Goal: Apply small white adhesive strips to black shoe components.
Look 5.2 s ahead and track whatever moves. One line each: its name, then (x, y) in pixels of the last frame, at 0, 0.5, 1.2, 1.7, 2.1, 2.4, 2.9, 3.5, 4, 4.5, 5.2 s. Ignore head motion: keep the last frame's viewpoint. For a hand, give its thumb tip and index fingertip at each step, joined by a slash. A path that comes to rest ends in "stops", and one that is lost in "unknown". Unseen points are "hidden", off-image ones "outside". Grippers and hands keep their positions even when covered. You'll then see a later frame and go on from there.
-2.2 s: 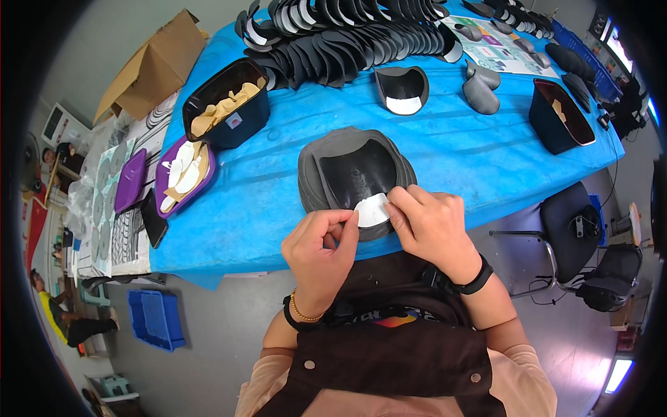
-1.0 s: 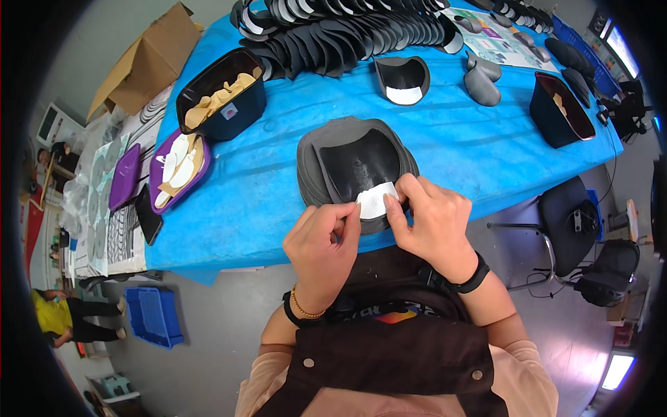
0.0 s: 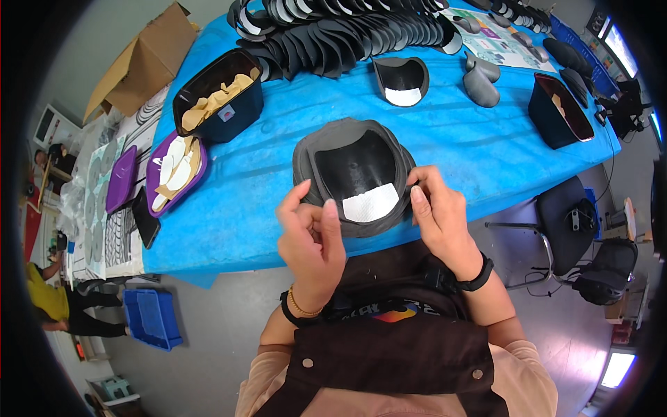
white adhesive strip: (370, 203) (370, 202) (363, 226) (361, 241) (354, 250) (361, 247) (359, 246) (357, 248) (375, 229) (413, 79) (422, 86)
black shoe cap with gray backing: (357, 170) (356, 170) (365, 185) (382, 198) (380, 205) (387, 203) (383, 207) (376, 208) (390, 179) (409, 62) (416, 64)
left hand: (335, 205)/(311, 182) (333, 201)/(309, 176) (335, 214)/(295, 185) (382, 235)/(346, 191) (377, 240)/(350, 209) (381, 251)/(361, 214) (355, 239)/(351, 218) (331, 246)/(347, 214) (332, 243)/(325, 210) (294, 216)/(294, 196) (309, 211)/(301, 199)
right hand: (411, 186)/(413, 181) (372, 208)/(407, 183) (395, 210)/(410, 223) (393, 226)/(388, 254) (388, 236)/(390, 268) (396, 230)/(391, 261) (380, 242)/(377, 257) (383, 240)/(383, 262) (390, 224)/(390, 232) (414, 79)/(431, 100) (424, 74)/(420, 84)

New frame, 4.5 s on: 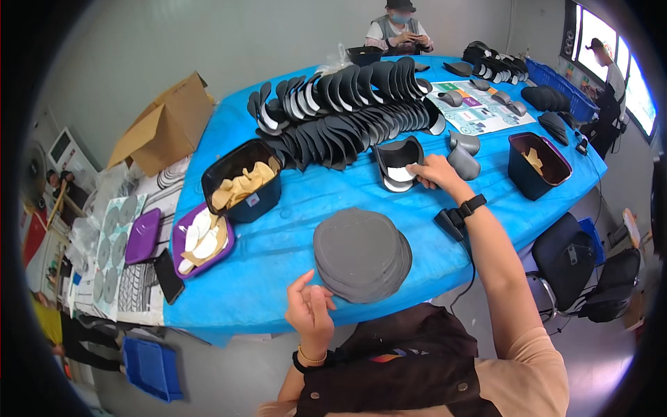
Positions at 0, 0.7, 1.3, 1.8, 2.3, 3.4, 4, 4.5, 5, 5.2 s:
white adhesive strip: (401, 173) (408, 176) (398, 184) stops
black shoe cap with gray backing: (398, 157) (404, 157) (392, 165) (380, 166) (387, 166) stops
black shoe cap with gray backing and white strip: (397, 183) (398, 182) (391, 188) (386, 193) stops
curved glossy black shoe cap: (464, 164) (464, 164) (464, 164) (464, 164) hidden hidden hidden (472, 163) (419, 267) (384, 287)
left hand: (312, 286)/(310, 271) (323, 283)/(316, 273) (328, 286)/(321, 276) (335, 277)/(324, 265) (338, 271)/(325, 258) (342, 278)/(332, 266) (343, 284)/(333, 271) (327, 294)/(318, 281) (367, 310)/(377, 308) (367, 307)/(380, 312)
right hand: (405, 166)/(421, 182) (413, 159)/(411, 168) (405, 171)/(409, 181) (403, 159)/(410, 161) (441, 146)/(458, 124) (453, 146)/(474, 127) (466, 137)/(480, 122) (491, 150)/(480, 142) (420, 319)/(461, 236) (387, 341)/(430, 312)

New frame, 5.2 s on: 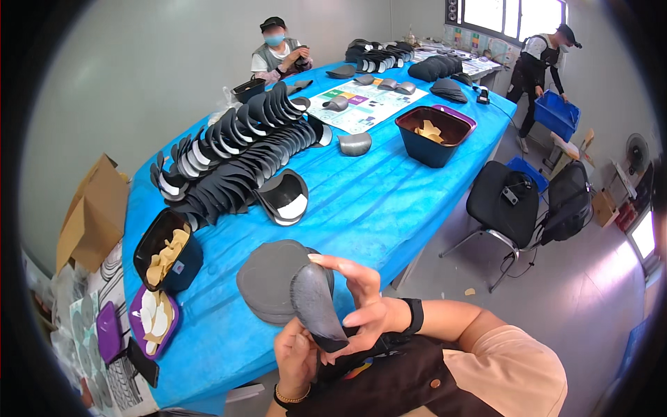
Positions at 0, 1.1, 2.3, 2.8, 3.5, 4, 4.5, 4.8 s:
curved glossy black shoe cap: (318, 305) (292, 290) (278, 322) (298, 324) (266, 264) (261, 276) (270, 274) (272, 272)
left hand: (304, 330)/(319, 330) (272, 315)/(268, 313) (255, 309)/(254, 302) (284, 320)/(286, 307) (265, 312)/(264, 313) (243, 284)/(246, 296) (259, 280)/(253, 295) (261, 283)/(257, 297)
right hand: (331, 353)/(344, 318) (331, 296)/(336, 292) (312, 288)/(309, 261) (320, 301)/(312, 296) (302, 223)/(309, 224) (297, 258)/(304, 258) stops

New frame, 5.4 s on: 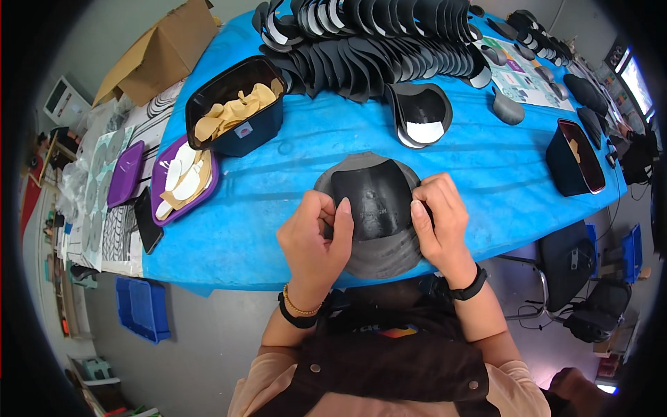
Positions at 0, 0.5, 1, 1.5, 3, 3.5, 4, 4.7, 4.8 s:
curved glossy black shoe cap: (372, 200) (371, 200) (372, 201) (374, 201) (378, 201) (382, 202) (400, 200) (380, 200) (382, 201)
left hand: (345, 201)/(334, 218) (344, 200)/(333, 218) (347, 206)/(334, 219) (351, 207)/(339, 217) (366, 215)/(346, 202) (379, 219)/(358, 194) (381, 210)/(375, 183) (301, 194)/(306, 190) (301, 189)/(301, 191)

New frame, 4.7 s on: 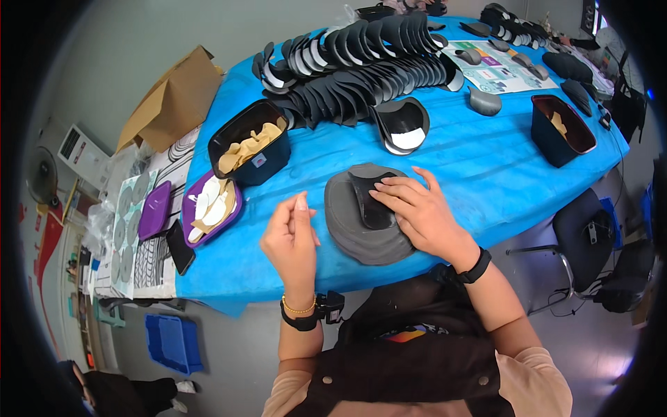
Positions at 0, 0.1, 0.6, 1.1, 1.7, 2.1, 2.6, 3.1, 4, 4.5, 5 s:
curved glossy black shoe cap: (375, 200) (376, 200) (381, 198) (377, 227) (374, 230) (368, 227) (374, 247) (392, 241) (394, 245) (403, 251) (402, 252)
gray fabric shoe piece: (366, 210) (366, 210) (374, 206) (374, 227) (374, 227) (368, 224) (372, 236) (393, 230) (389, 241) (398, 243) (397, 243)
left hand: (308, 201)/(313, 199) (308, 197)/(309, 201) (337, 208)/(326, 194) (338, 236)/(332, 246) (338, 229)/(338, 246) (346, 233)/(336, 250) (339, 251)/(330, 272) (362, 253)/(356, 262) (331, 239)/(349, 264) (387, 290)/(378, 268) (414, 300)/(391, 261)
right hand: (397, 215)/(377, 194) (397, 214)/(375, 190) (354, 222)/(363, 180) (355, 283)/(359, 215) (365, 271)/(364, 217) (360, 271)/(356, 218) (415, 273)/(434, 194) (405, 252)/(400, 225) (408, 216)/(405, 226) (420, 223)/(417, 231) (421, 228)/(419, 231)

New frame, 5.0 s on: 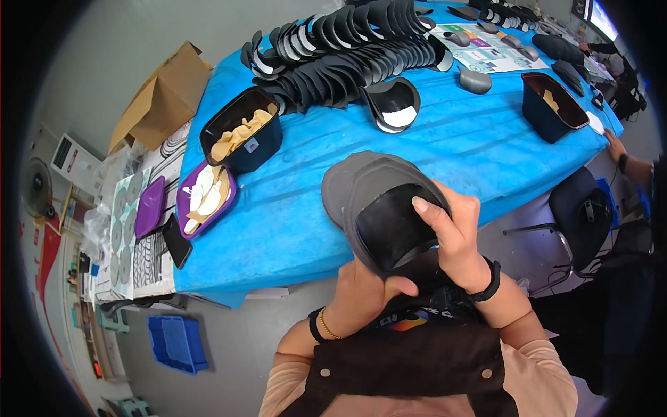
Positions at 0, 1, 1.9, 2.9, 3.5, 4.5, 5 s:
curved glossy black shoe cap: (399, 225) (361, 217) (389, 229) (408, 224) (394, 227) (367, 232) (379, 235)
gray fabric shoe piece: (394, 218) (360, 212) (388, 216) (382, 230) (391, 216) (366, 224) (376, 223)
left hand: (414, 275)/(388, 236) (347, 214)/(354, 214) (377, 246)/(365, 229) (320, 231)/(349, 224) (377, 257)/(367, 230) (359, 213)/(351, 211) (362, 232)/(344, 240)
right hand: (417, 198)/(415, 203) (388, 266)/(382, 192) (400, 226)/(402, 234) (422, 195)/(399, 189) (417, 206)/(415, 204) (375, 246)/(371, 209) (418, 233)/(382, 189)

